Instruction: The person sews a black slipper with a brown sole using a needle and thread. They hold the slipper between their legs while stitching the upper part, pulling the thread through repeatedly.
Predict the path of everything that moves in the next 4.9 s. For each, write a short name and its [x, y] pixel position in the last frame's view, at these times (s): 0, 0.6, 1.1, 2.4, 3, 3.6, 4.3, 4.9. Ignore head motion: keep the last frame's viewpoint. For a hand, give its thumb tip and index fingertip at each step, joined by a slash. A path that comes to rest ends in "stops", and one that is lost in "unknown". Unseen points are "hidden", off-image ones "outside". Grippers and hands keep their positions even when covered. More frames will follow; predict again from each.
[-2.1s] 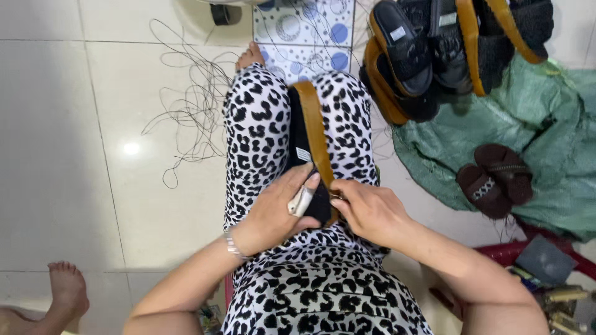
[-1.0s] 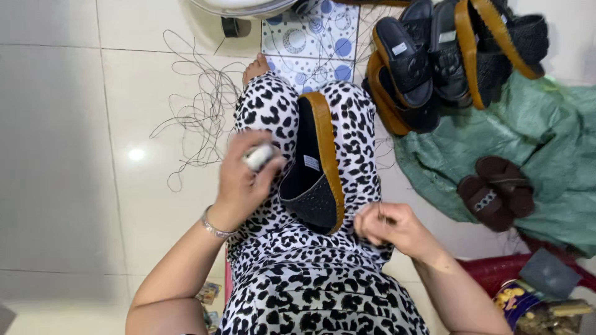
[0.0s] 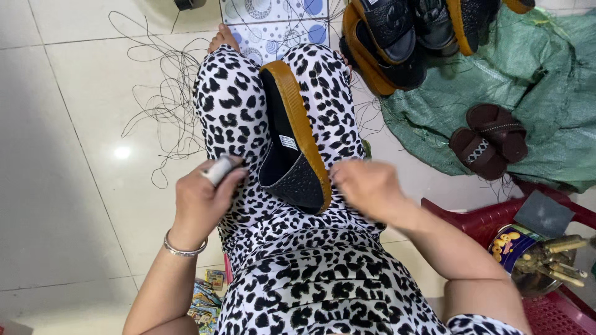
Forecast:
black slipper with brown sole: [293, 140] [293, 140] [293, 140] [295, 140] [307, 146] [308, 129] [292, 134] [296, 132]
sewing needle with wooden handle: [347, 174] [364, 172] hidden [332, 180] [350, 178] [368, 175] [411, 171] [363, 194]
black sewing thread: [170, 104] [172, 64] [169, 83] [144, 106] [152, 110] [145, 106] [148, 98] [145, 112]
left hand: [241, 169]/[237, 159] [107, 111]/[138, 110] [93, 95]/[121, 111] [274, 179]/[280, 178] [275, 167]/[279, 150] [251, 159]/[253, 143] [210, 156]/[210, 147] [294, 173]/[285, 157]
right hand: [355, 165]/[354, 166] [379, 183]/[372, 156] [362, 149]/[361, 166] [328, 190]/[329, 172] [365, 193]/[346, 180] [370, 184]/[345, 173] [391, 179]/[379, 149] [332, 201]/[334, 203]

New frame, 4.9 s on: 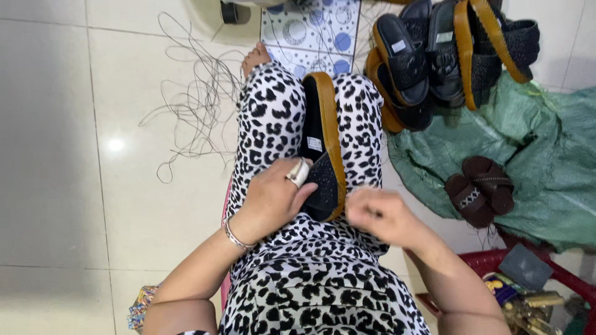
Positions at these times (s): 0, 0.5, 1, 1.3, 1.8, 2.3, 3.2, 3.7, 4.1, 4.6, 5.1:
sewing needle with wooden handle: [374, 213] [387, 202] [399, 191] [406, 185] [360, 200] [421, 172] [344, 189] [346, 183] [347, 186] [423, 192] hidden
black sewing thread: [198, 104] [196, 105] [196, 97] [205, 101] [202, 97] [207, 96] [208, 100] [193, 101] [192, 98] [193, 98] [198, 102]
left hand: [314, 184]/[306, 168] [252, 168]/[250, 166] [174, 172]/[146, 133] [270, 186]/[265, 181] [169, 162]/[202, 172] [195, 152]/[186, 143] [337, 219]/[332, 169] [275, 187]/[275, 183] [314, 178]/[313, 170] [311, 171]/[314, 162] [286, 186]/[287, 180]
right hand: [345, 216]/[346, 217] [357, 188]/[354, 183] unknown

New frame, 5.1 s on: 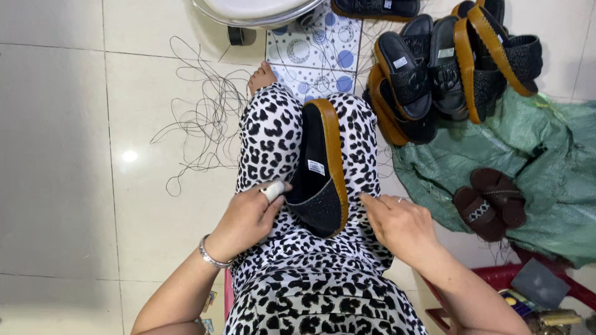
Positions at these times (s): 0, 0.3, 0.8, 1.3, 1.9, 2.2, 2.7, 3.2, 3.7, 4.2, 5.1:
sewing needle with wooden handle: hidden hidden hidden [414, 193] [370, 210] [346, 199] [351, 204] [374, 211] [360, 208] [346, 205] hidden
black sewing thread: [205, 119] [210, 114] [221, 98] [215, 108] [204, 121] [204, 121] [203, 124] [212, 115] [204, 119] [200, 117] [207, 117]
left hand: [286, 199]/[288, 193] [246, 189]/[246, 180] [172, 130]/[204, 130] [166, 126]/[178, 137] [323, 213]/[301, 210] [316, 207]/[300, 204] [323, 198]/[316, 198] [261, 162]/[264, 147] [324, 207]/[309, 205] [313, 197]/[314, 196] [273, 168]/[274, 159]
right hand: [368, 211]/[363, 202] [481, 150]/[471, 158] [359, 213]/[354, 199] [400, 173]/[401, 171] [373, 215]/[348, 206] [347, 208]/[346, 194] [350, 213]/[349, 196] [368, 213]/[364, 205] [344, 205]/[349, 204] [344, 210]/[345, 200] [370, 206]/[360, 198]

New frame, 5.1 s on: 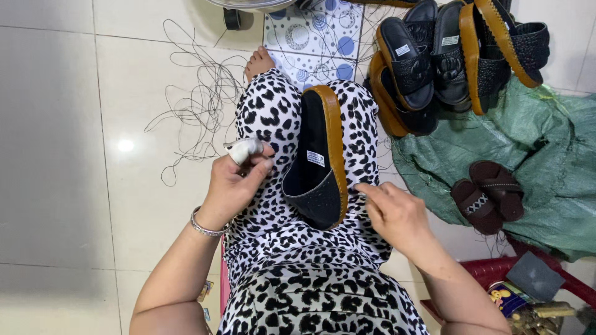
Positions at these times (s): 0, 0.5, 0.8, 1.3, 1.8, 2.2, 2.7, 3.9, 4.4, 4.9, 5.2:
sewing needle with wooden handle: hidden hidden [522, 191] [480, 187] [422, 181] [395, 187] [359, 196] [350, 196] [436, 211] hidden hidden
black sewing thread: [200, 108] [200, 106] [199, 108] [211, 105] [211, 104] [213, 106] [213, 106] [199, 106] [199, 106] [215, 109] [219, 107]
left hand: [269, 162]/[271, 152] [148, 136]/[150, 122] [294, 206]/[291, 185] [257, 183]/[284, 195] [222, 159]/[226, 165] [327, 228]/[309, 163] [335, 229]/[326, 167] [303, 198]/[307, 197] [312, 185]/[317, 178] [280, 187]/[291, 178] [281, 195]/[286, 184]
right hand: [369, 201]/[358, 192] [561, 177]/[565, 184] [528, 185]/[538, 175] [358, 219]/[353, 220] [414, 161]/[417, 145] [375, 202]/[362, 184] [368, 207]/[350, 196] [348, 203]/[343, 183] [420, 215]/[408, 189] [366, 211]/[362, 208] [353, 240]/[357, 208]

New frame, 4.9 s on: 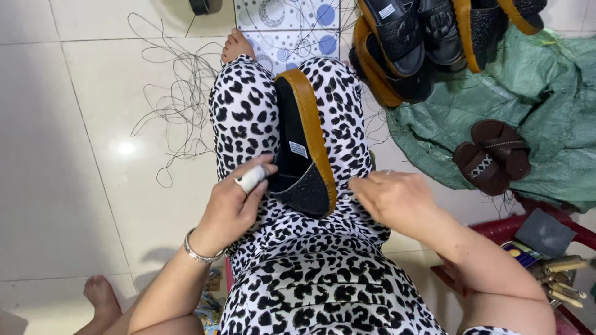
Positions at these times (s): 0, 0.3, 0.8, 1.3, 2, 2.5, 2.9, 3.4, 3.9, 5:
sewing needle with wooden handle: hidden hidden hidden hidden hidden [363, 181] [350, 181] [335, 181] [407, 190] [372, 188]
black sewing thread: [180, 107] [184, 104] [183, 106] [182, 96] [182, 94] [176, 103] [176, 103] [165, 108] [168, 106] [180, 103]
left hand: [263, 180]/[274, 170] [266, 188]/[270, 176] [269, 197]/[263, 186] [167, 148]/[176, 159] [104, 117]/[129, 140] [315, 203]/[286, 194] [326, 194]/[301, 200] [299, 176]/[304, 173] [276, 154]/[277, 140] [266, 184]/[271, 184]
right hand: [358, 194]/[354, 191] [345, 226]/[347, 192] [361, 184]/[352, 178] outside [368, 154]/[368, 179] [364, 189]/[340, 180] [343, 182]/[339, 182] [334, 191]/[334, 174] [379, 194]/[390, 196] [430, 137]/[433, 126]

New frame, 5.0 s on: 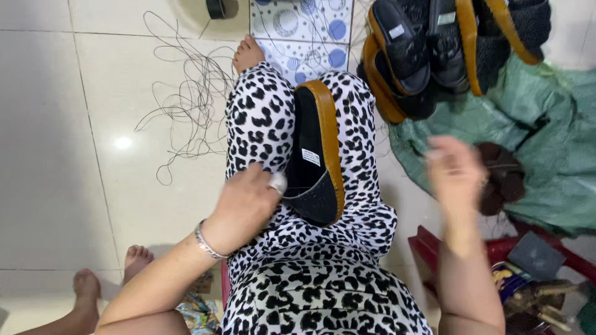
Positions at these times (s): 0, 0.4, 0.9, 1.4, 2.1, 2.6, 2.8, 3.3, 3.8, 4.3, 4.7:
sewing needle with wooden handle: [374, 199] [360, 198] [428, 165] [364, 187] [351, 188] [341, 188] [343, 191] [427, 193] [393, 195] [390, 197] hidden
left hand: [269, 189]/[275, 189] [267, 188]/[290, 203] [233, 167]/[238, 166] [310, 212]/[301, 220] [325, 242]/[330, 222] [297, 212]/[293, 212] [306, 193]/[310, 192] [285, 165]/[296, 161] [225, 146]/[216, 128] [269, 167]/[268, 156] [277, 173]/[277, 164]
right hand: [432, 153]/[435, 143] [353, 205]/[344, 210] [424, 155]/[438, 127] [364, 199]/[341, 188] [351, 189]/[343, 181] [344, 194]/[334, 170] [342, 196]/[333, 172] [410, 202]/[395, 176] [374, 202]/[373, 186] [367, 198]/[362, 197] [372, 192]/[367, 185]

